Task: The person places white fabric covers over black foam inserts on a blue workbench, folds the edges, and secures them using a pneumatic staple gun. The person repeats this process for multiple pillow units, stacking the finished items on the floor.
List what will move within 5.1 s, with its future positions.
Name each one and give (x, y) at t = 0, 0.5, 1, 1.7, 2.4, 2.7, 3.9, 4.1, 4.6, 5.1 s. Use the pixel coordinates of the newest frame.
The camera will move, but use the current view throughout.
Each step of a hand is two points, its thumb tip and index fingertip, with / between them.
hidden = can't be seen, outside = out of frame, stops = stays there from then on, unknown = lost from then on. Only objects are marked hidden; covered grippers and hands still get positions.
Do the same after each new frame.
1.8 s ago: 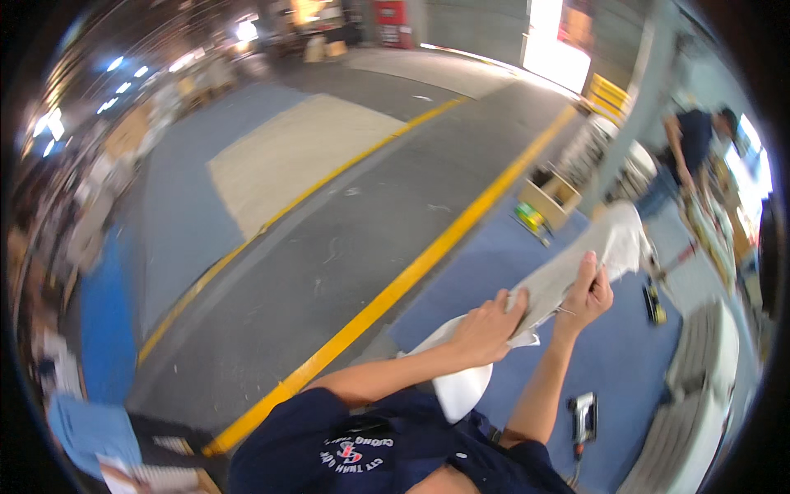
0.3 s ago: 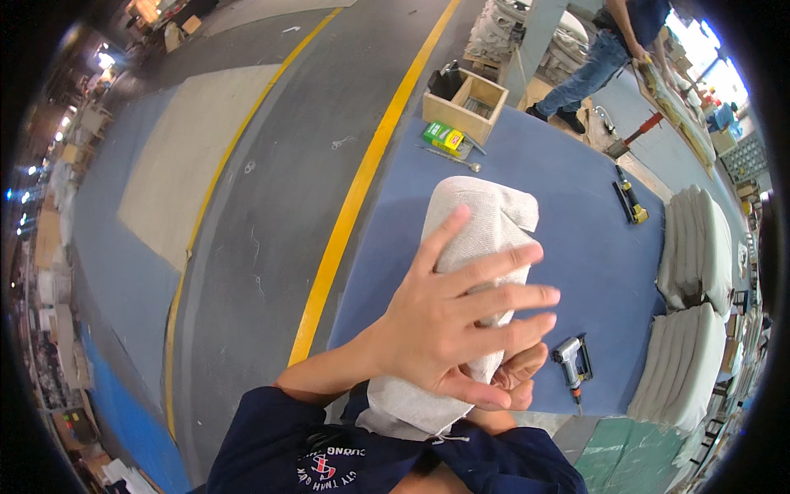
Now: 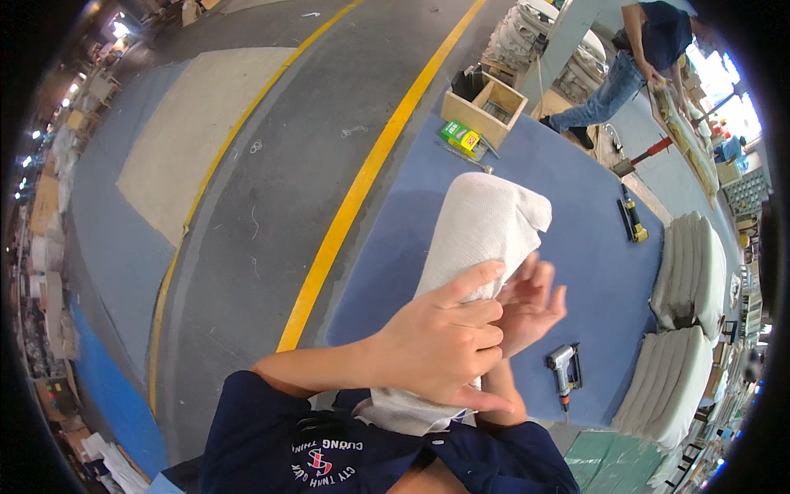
white fabric-covered seat cushion: (467, 278) (453, 290) (456, 301) (462, 326) (448, 301) (448, 298) (418, 345) (415, 369) (395, 423) (408, 482)
left hand: (509, 406)/(474, 356) (502, 407)/(472, 373) (417, 136)/(459, 115) (469, 377)/(489, 250) (439, 380)/(465, 323) (432, 364)/(468, 332) (452, 326)/(413, 250) (433, 346)/(396, 289) (363, 461)/(343, 418) (400, 486)/(391, 460)
right hand: (575, 289)/(547, 289) (455, 247)/(481, 235) (423, 370)/(445, 347) (517, 389)/(487, 357) (468, 362)/(474, 341) (443, 364)/(452, 346) (439, 299)/(440, 312) (425, 336)/(419, 334) (522, 479)/(528, 448) outside/(410, 488)

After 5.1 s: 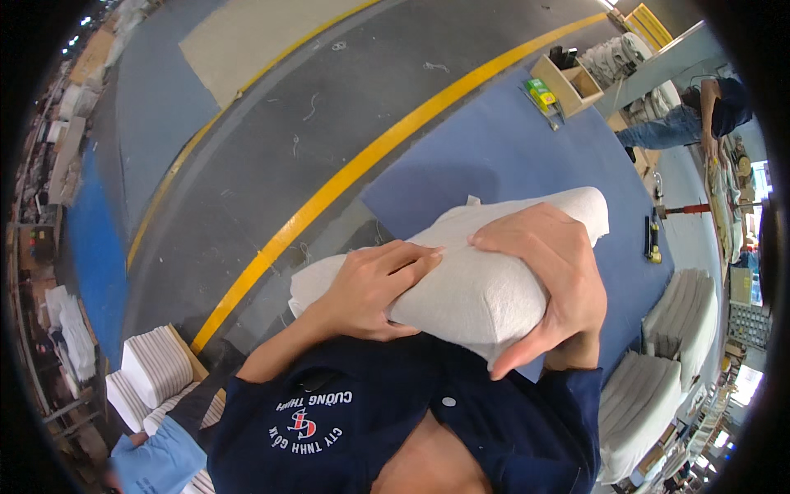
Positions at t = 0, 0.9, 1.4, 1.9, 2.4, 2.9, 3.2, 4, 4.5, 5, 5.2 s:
white fabric-covered seat cushion: (463, 272) (440, 256) (442, 228) (464, 206) (527, 199) (528, 200) (522, 204) (507, 206) (535, 217) (500, 209) (496, 215)
left hand: (419, 321)/(441, 253) (424, 311)/(419, 253) (433, 280)/(441, 190) (430, 251)/(423, 189) (488, 214)/(527, 157) (453, 205)/(475, 169) (453, 211)/(472, 177) (445, 212)/(462, 180) (436, 205)/(454, 182) (395, 201)/(409, 180) (390, 202)/(401, 181)
right hand: (488, 352)/(490, 241) (457, 298)/(455, 239) (444, 259)/(448, 175) (490, 215)/(485, 143) (579, 212)/(619, 178) (512, 206)/(509, 180) (505, 207)/(501, 182) (484, 209)/(479, 179) (466, 222)/(465, 189) (358, 181)/(371, 158) (362, 182)/(376, 161)

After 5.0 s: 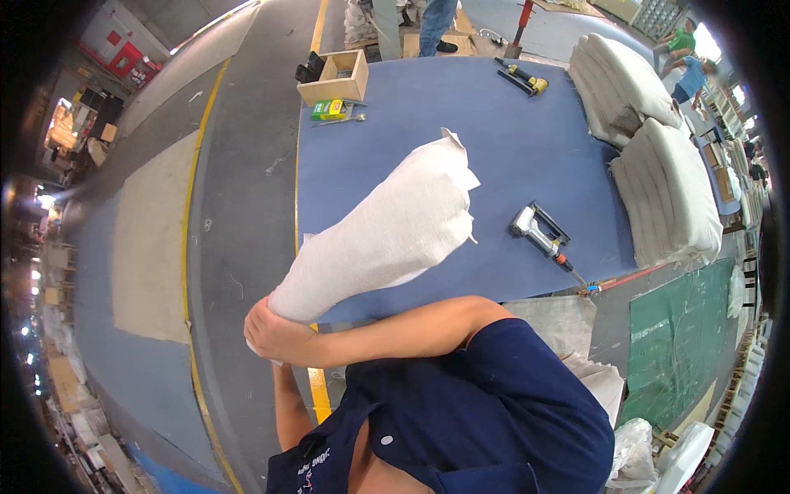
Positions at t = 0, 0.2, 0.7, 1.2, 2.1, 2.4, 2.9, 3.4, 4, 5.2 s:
white fabric-covered seat cushion: (370, 235) (373, 242) (331, 260) (334, 259) (286, 296) (274, 314) (272, 290) (260, 234) (266, 226) (329, 177)
silver pneumatic staple gun: (539, 230) (539, 230) (539, 230) (539, 230) (539, 230) (539, 230) (539, 230) (539, 230) (539, 230) (524, 222)
left hand: (309, 312)/(300, 291) (308, 316)/(298, 296) (316, 282)/(291, 256) (345, 299)/(345, 265) (351, 300)/(354, 242) (355, 309)/(337, 267) (322, 277)/(302, 240) (302, 193)/(249, 174) (289, 179)/(250, 141) (371, 121)/(350, 89)
right hand: (266, 334)/(257, 315) (268, 333)/(259, 313) (342, 254)/(308, 230) (485, 335)/(414, 223) (279, 292)/(261, 296) (258, 282)/(253, 290) (305, 159)/(290, 200) (275, 209)/(294, 106) (280, 168)/(297, 84) (506, 225)/(514, 204)

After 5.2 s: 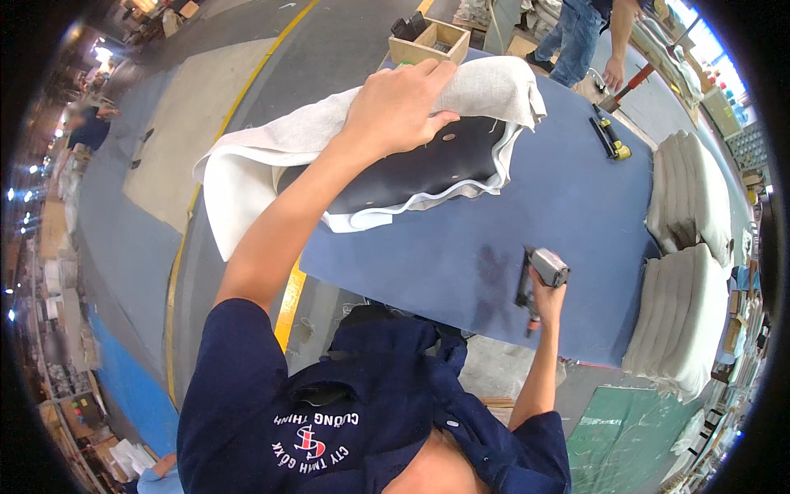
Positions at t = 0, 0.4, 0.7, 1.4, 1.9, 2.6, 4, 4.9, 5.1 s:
white fabric-covered seat cushion: (377, 154) (362, 160) (361, 162) (337, 169) (324, 243) (292, 271) (333, 233) (332, 214) (475, 185)
silver pneumatic staple gun: (543, 274) (480, 189) (475, 175) (553, 245) (537, 266) (543, 273) stops
left hand: (444, 115)/(437, 73) (454, 118)/(473, 62) (443, 119)/(471, 65) (392, 143)/(392, 73) (300, 261)/(282, 214) (290, 291)/(277, 244) (188, 244)/(210, 225) (233, 273)/(194, 230) (297, 279)/(278, 173)
right hand: (525, 268)/(541, 252) (458, 192)/(490, 157) (449, 175)/(482, 139) (548, 251)/(556, 223) (538, 249)/(540, 221) (287, 308)/(273, 278) (330, 287)/(322, 244) (417, 271)/(412, 256) (494, 301)/(489, 263)

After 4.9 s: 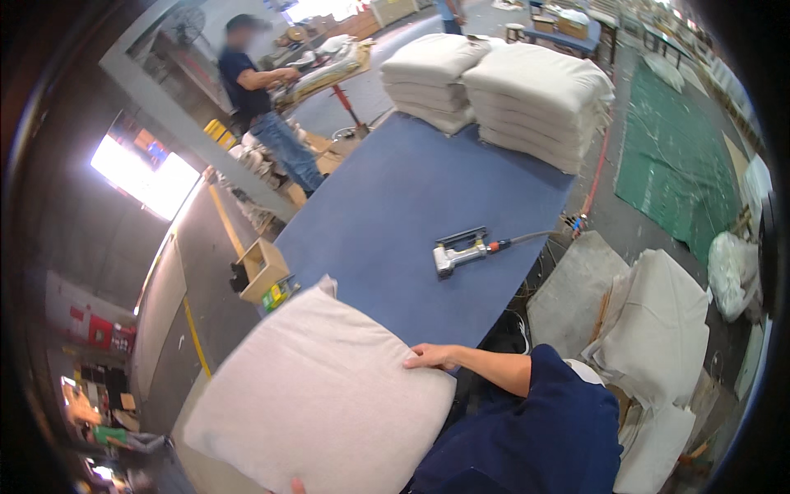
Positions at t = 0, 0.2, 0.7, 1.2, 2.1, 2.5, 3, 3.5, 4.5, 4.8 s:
white fabric-covered seat cushion: (321, 395) (353, 280) (536, 20) (537, 62) (627, 80) stops
left hand: (302, 470)/(265, 473) (289, 422)/(240, 392) (380, 218)/(366, 205) (431, 281)/(428, 279) (489, 329)/(487, 330) (604, 89)/(612, 77) (707, 97)/(719, 95) unknown
right hand: (402, 362)/(402, 359) (446, 311)/(427, 301) (581, 20)/(579, 31) (575, 72)/(580, 91) (602, 261)/(607, 260) (606, 318)/(605, 321) (604, 358)/(600, 359) (591, 380)/(589, 380) (696, 340)/(685, 354) (702, 342)/(688, 358)

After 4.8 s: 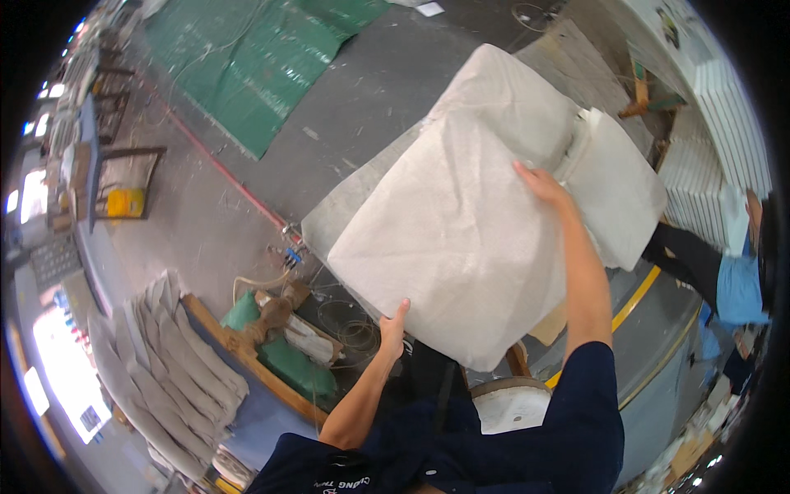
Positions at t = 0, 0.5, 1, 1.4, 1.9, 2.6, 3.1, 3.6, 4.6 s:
white fabric-covered seat cushion: (447, 235) (434, 244) (377, 348) (371, 355) (449, 224) (387, 377) (265, 364) (269, 489) outside
loose beige fabric cover: hidden hidden (368, 320) (363, 386) (388, 373) (424, 353) hidden hidden hidden
left hand: (408, 298)/(401, 296) (379, 315)/(395, 303) (329, 358)/(357, 324) (330, 341)/(362, 309) (352, 295)/(380, 268) (339, 352)/(369, 327) (279, 399)/(287, 367) (334, 486)/(316, 461) outside
right hand: (513, 162)/(520, 176) (498, 173)/(519, 160) (346, 428)/(372, 378) (362, 455)/(390, 416) (521, 189)/(541, 162) (364, 463)/(371, 429) outside/(276, 473) outside outside

